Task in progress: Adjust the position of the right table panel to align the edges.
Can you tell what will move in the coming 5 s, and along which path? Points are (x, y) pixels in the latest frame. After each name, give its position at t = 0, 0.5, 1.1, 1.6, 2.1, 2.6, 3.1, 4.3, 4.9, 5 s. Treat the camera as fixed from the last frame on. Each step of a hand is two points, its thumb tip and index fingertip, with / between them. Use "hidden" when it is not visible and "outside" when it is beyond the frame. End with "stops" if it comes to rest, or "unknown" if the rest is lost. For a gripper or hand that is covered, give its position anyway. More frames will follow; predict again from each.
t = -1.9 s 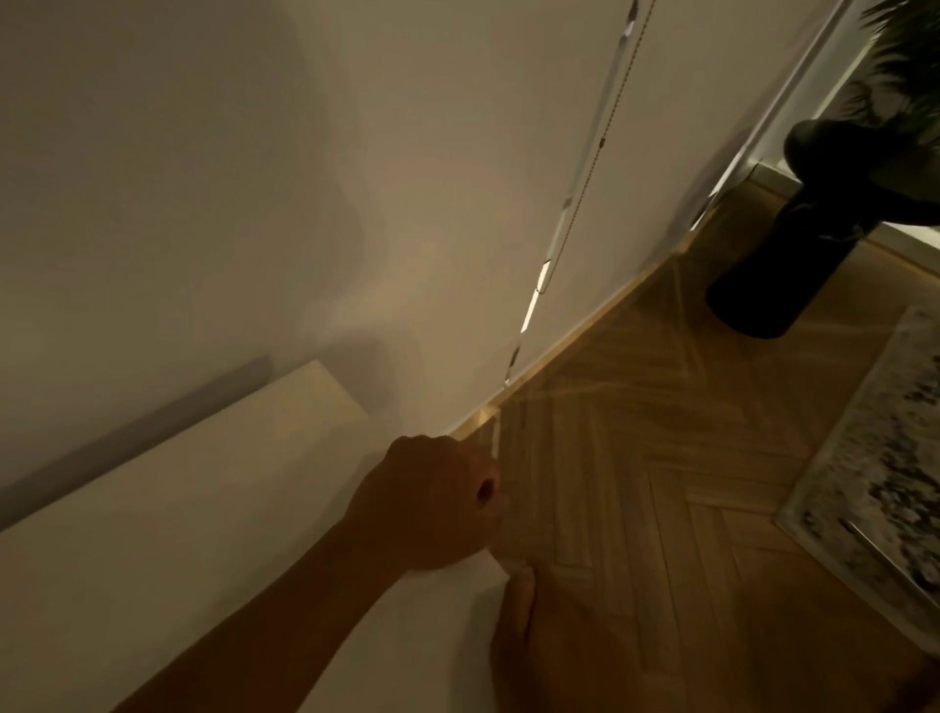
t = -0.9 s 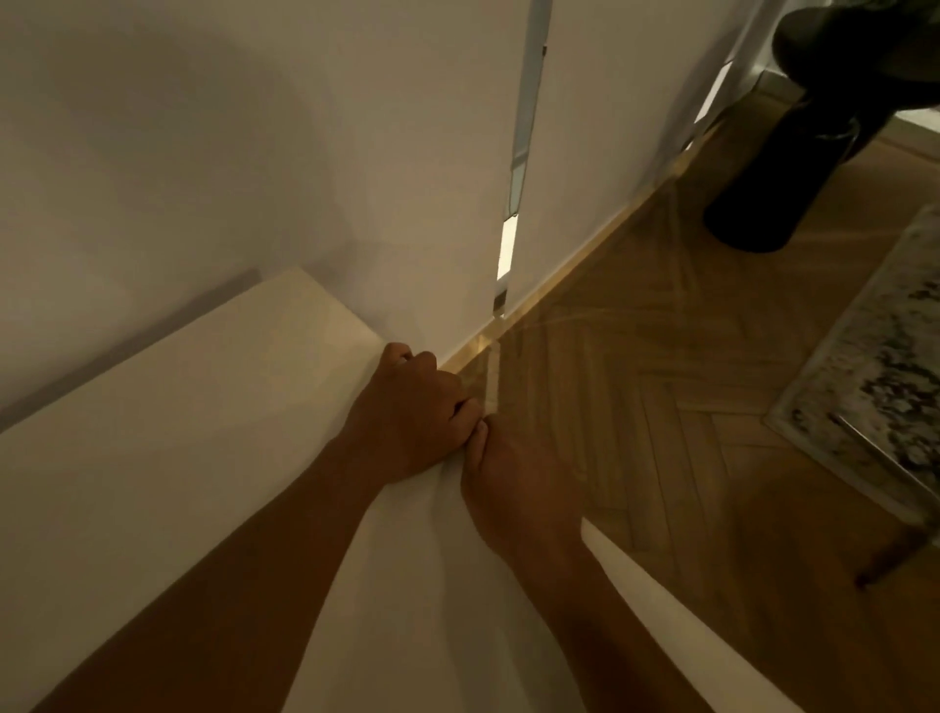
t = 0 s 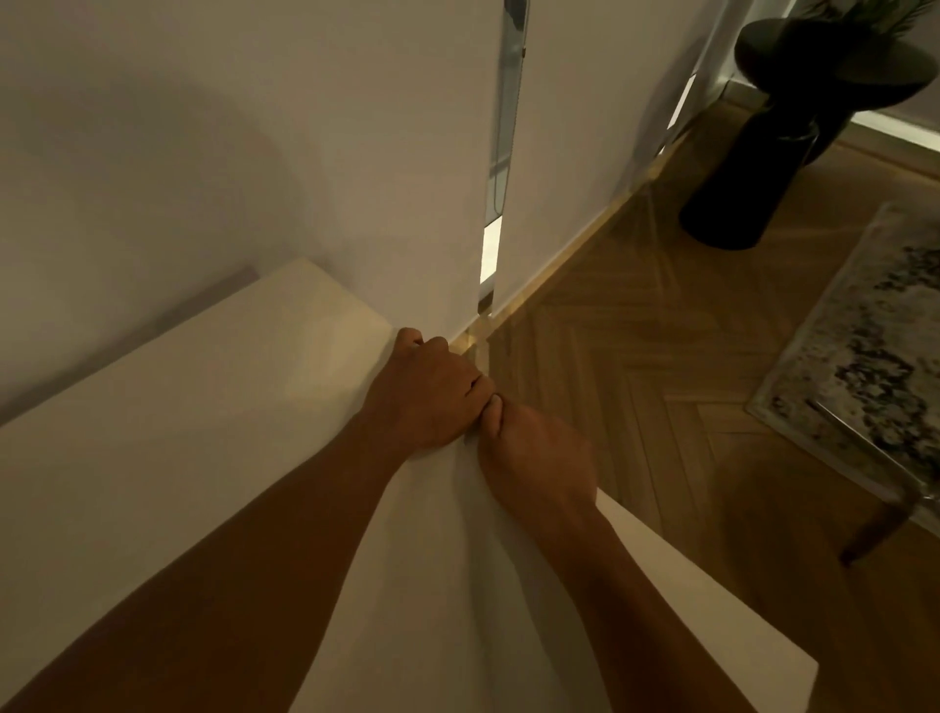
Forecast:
white table with black base: (286, 566) (296, 581) outside outside outside outside outside outside hidden hidden
left hand: (495, 388)/(461, 395) (520, 404)/(492, 414) (129, 573)/(138, 509) outside unknown
right hand: (493, 411)/(489, 416) (535, 414)/(524, 442) (166, 605)/(161, 518) outside unknown

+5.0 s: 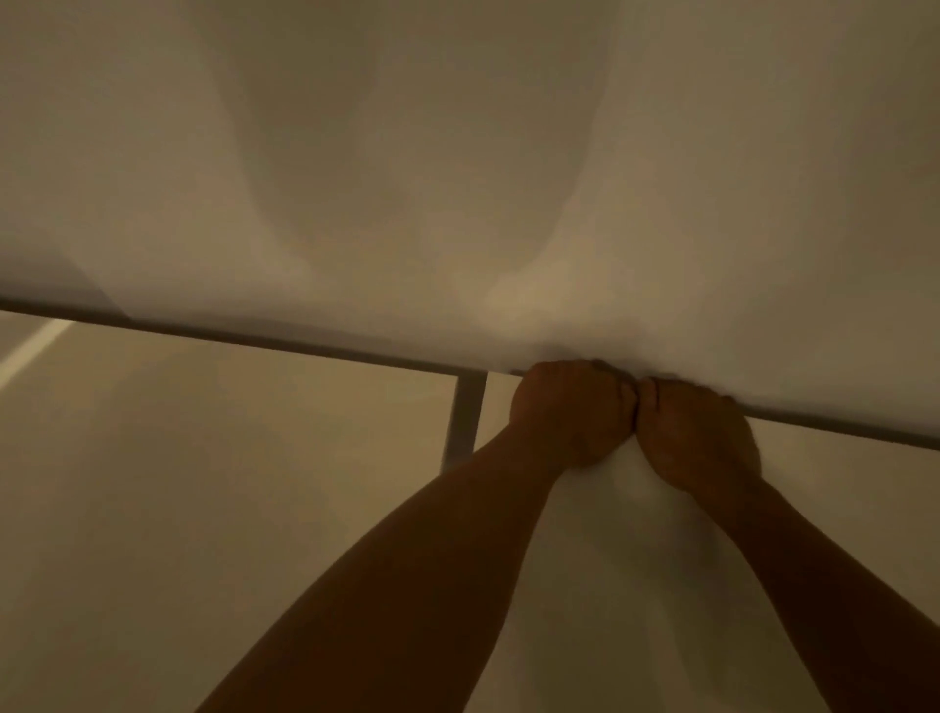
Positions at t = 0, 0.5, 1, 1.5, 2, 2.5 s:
white table with black base: (801, 603) (799, 624) (775, 620) (823, 645) hidden hidden
left hand: (628, 391)/(606, 390) (618, 394)/(601, 395) (609, 402)/(575, 434) (605, 420)/(581, 434) (660, 625)/(593, 486) outside
right hand: (647, 400)/(654, 422) (618, 387)/(634, 415) (618, 406)/(625, 450) (631, 409)/(634, 448) (604, 515)/(610, 456) outside

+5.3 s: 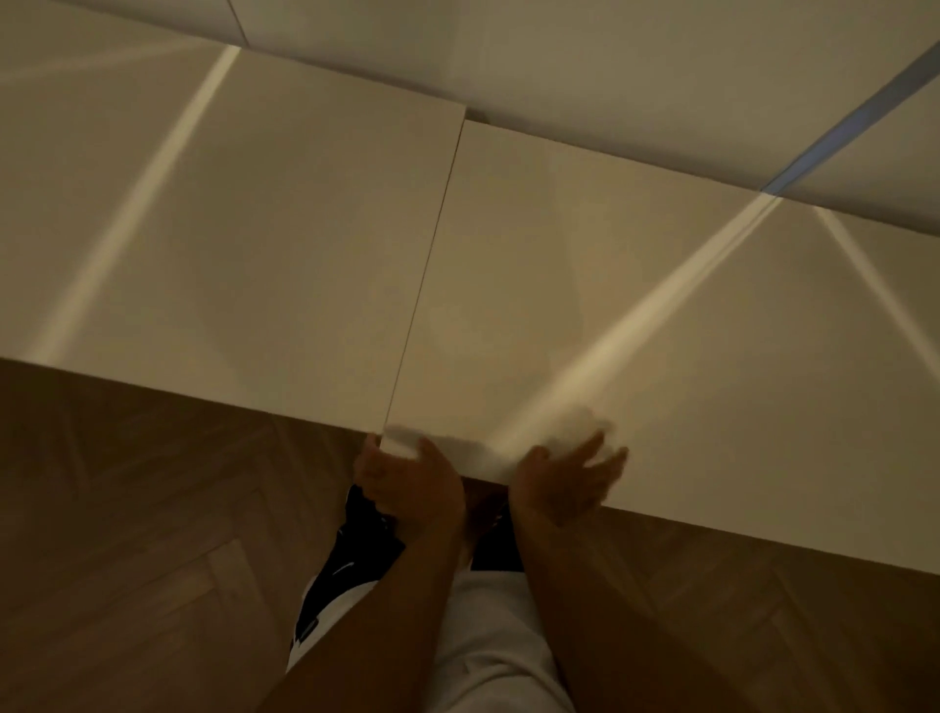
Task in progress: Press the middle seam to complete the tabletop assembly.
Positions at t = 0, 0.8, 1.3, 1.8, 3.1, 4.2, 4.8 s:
white table with black base: (749, 368) (749, 368) (747, 405) (765, 416) (778, 442) (742, 421) (721, 395)
left hand: (422, 443)/(370, 439) (542, 489)/(533, 412) (591, 507)/(572, 422) (639, 494)/(602, 421) (669, 492)/(664, 442) (668, 471)/(663, 423) (553, 430)/(536, 444)
right hand: (549, 450)/(603, 435) (530, 436)/(537, 404) (800, 535)/(810, 495) (815, 529)/(809, 497) (752, 505)/(746, 473) (755, 488)/(743, 458) (587, 429)/(583, 425)

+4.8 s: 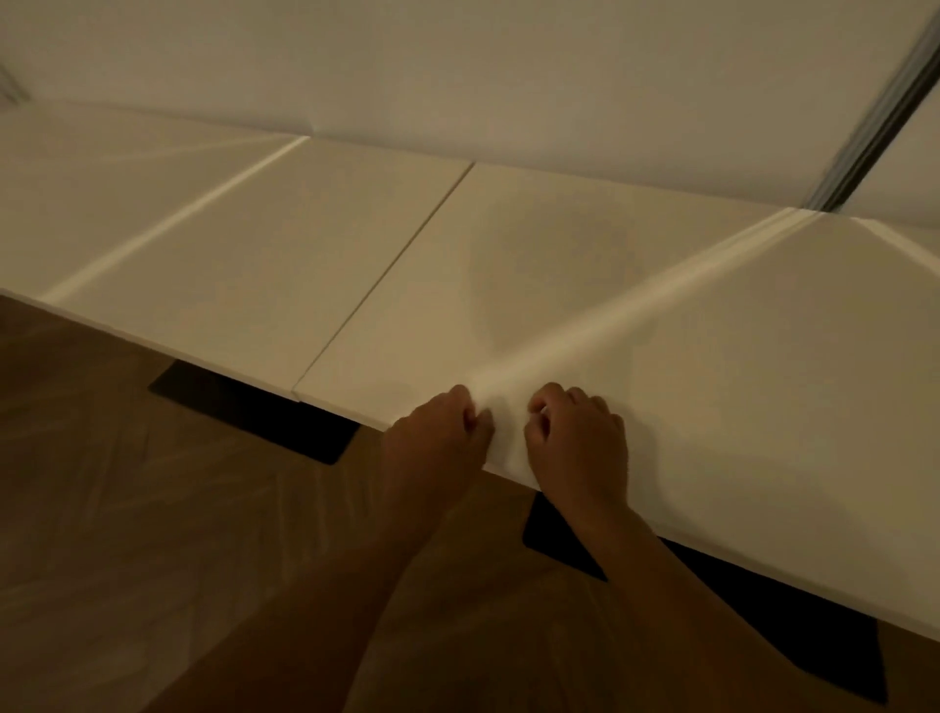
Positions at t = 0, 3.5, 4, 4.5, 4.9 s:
white table with black base: (720, 360) hidden hidden (644, 357) (644, 357)

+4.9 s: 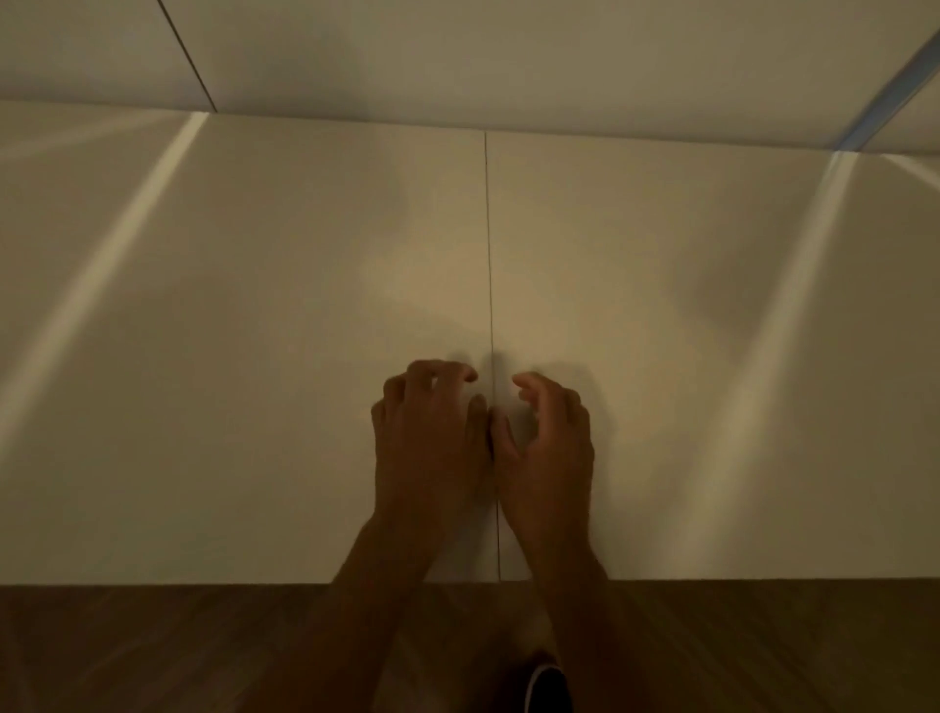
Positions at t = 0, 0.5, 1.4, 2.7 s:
left hand: (475, 398)/(466, 374) (483, 246)/(472, 233) (478, 133)/(473, 134) (485, 132)/(479, 136)
right hand: (496, 406)/(513, 382) (502, 247)/(510, 224) (509, 137)/(523, 146) (496, 140)/(490, 137)

